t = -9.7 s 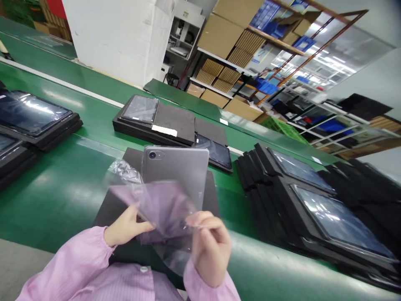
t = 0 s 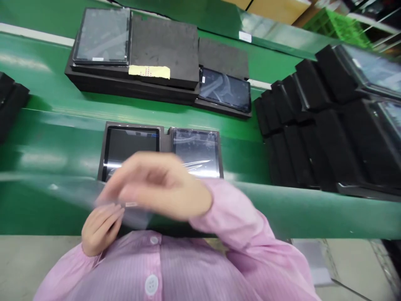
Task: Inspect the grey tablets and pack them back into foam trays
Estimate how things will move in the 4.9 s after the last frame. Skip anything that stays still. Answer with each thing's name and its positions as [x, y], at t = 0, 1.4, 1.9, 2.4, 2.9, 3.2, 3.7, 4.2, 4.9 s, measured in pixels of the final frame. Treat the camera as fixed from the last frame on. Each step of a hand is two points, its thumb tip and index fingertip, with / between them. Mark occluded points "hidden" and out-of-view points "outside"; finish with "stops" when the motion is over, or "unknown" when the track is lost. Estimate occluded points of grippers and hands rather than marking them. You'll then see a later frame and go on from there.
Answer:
grey tablet: [130, 150] [130, 150] [127, 164] [131, 167] [116, 173] [130, 186] [160, 141] [173, 171] [251, 253]
grey tablet: [196, 154] [196, 154] [194, 169] [189, 170] [170, 180] [134, 177] [162, 151] [171, 180] [216, 231]
clear plastic film: [94, 199] [170, 183] [139, 169] [137, 179] [116, 197] hidden hidden hidden hidden
clear plastic film: [196, 154] [201, 184] [219, 181] [204, 184] [191, 222] [139, 220] [188, 192] hidden hidden
left hand: [117, 210]/[119, 208] [175, 199]/[161, 167] [122, 180]/[98, 174] [116, 177]/[101, 167] [112, 183]/[111, 173] [125, 179]/[121, 172] [150, 178]/[141, 160] [139, 189]/[126, 170] unknown
right hand: [119, 200]/[113, 197] [192, 202]/[184, 170] [208, 184]/[215, 176] [204, 180]/[213, 175] [198, 191]/[198, 176] [160, 181]/[163, 172] [189, 169]/[211, 170] [198, 187]/[214, 168] [264, 280]/[283, 249]

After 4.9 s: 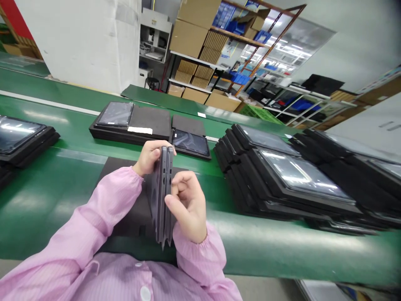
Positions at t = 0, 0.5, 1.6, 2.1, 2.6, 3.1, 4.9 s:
grey tablet: [168, 196] [178, 186] [193, 183] [174, 167] [157, 164] [158, 162] [159, 151]
grey tablet: [159, 196] [161, 189] [171, 186] [164, 173] [152, 171] [153, 167] [153, 161]
right hand: [165, 196]/[172, 186] [177, 182]/[181, 171] [169, 184]/[183, 153] [167, 218]/[163, 178] [157, 202]/[151, 181] [160, 197]/[152, 181] [152, 182]/[158, 152]

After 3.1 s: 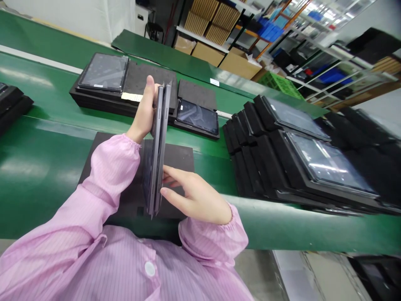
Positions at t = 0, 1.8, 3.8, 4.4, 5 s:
grey tablet: [161, 150] [163, 142] [147, 155] [147, 141] [165, 149]
grey tablet: [154, 150] [154, 144] [141, 155] [140, 142] [154, 149]
left hand: [146, 71]/[158, 101] [120, 67]/[150, 104] [104, 47]/[135, 92] [113, 55]/[142, 88] [166, 92]/[169, 90]
right hand: [162, 189]/[151, 168] [152, 172]/[161, 133] [145, 219]/[143, 166] [152, 188]/[147, 160] [165, 156]/[166, 130]

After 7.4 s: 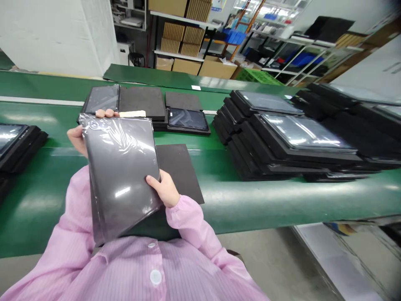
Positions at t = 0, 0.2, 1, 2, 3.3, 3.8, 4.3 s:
grey tablet: [122, 174] [138, 163] [143, 162] [159, 165] [155, 168] stops
grey tablet: hidden hidden [146, 166] [130, 184] [127, 171] [125, 169] hidden
clear plastic film: [122, 171] [139, 164] [99, 190] [160, 165] hidden hidden hidden
clear plastic film: hidden hidden hidden [129, 182] [124, 170] [121, 169] [47, 199]
right hand: [144, 175]/[144, 174] [154, 169]/[154, 167] [104, 233]/[108, 241] [181, 174]/[180, 173] [146, 169]/[147, 170] [122, 183]/[121, 189] [93, 225]/[105, 223]

